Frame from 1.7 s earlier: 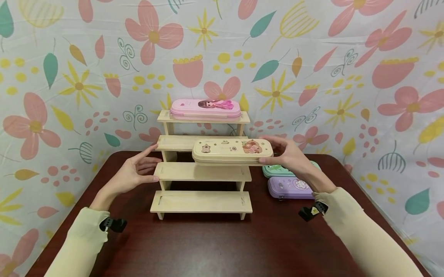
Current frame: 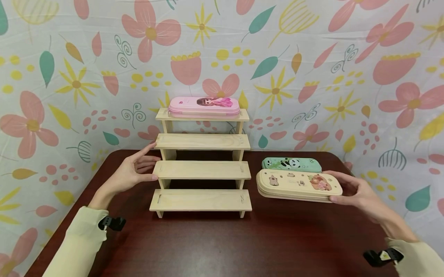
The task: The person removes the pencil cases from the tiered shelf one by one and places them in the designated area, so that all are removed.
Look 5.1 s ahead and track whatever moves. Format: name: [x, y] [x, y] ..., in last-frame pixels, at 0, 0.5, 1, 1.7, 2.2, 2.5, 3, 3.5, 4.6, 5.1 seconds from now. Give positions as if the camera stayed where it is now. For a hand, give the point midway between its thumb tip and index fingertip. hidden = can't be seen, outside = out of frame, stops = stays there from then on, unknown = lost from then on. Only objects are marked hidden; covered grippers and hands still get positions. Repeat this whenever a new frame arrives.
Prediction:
cream yellow pencil case: [299, 185] [308, 199] [313, 208] [311, 207] [311, 206] [311, 205] [311, 205] [311, 206] [306, 206] [306, 206]
right hand: [333, 185] [341, 198] [345, 206] [341, 206] [341, 204] [340, 204] [340, 204] [341, 203] [309, 164] [283, 144]

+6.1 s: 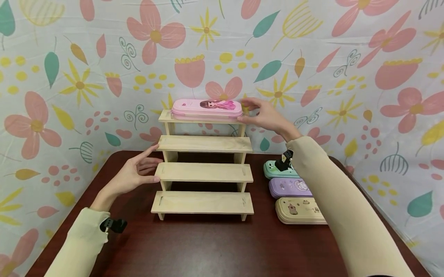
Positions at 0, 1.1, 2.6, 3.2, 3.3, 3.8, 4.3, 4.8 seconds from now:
pink pencil case with girl picture: [207, 108] [208, 109] [211, 111] [216, 114] [217, 115] [224, 123] [236, 139] [248, 152]
right hand: [246, 111] [237, 109] [241, 110] [247, 115] [248, 116] [257, 124] [269, 139] [281, 153]

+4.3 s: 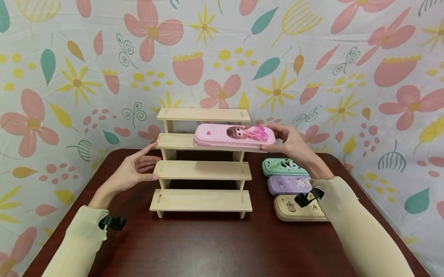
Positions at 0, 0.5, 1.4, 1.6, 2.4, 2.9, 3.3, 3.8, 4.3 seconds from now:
pink pencil case with girl picture: [234, 137] [247, 150] [281, 185] [290, 195] [319, 228] [325, 234] stops
right hand: [267, 137] [280, 151] [316, 186] [325, 194] [355, 225] [360, 229] stops

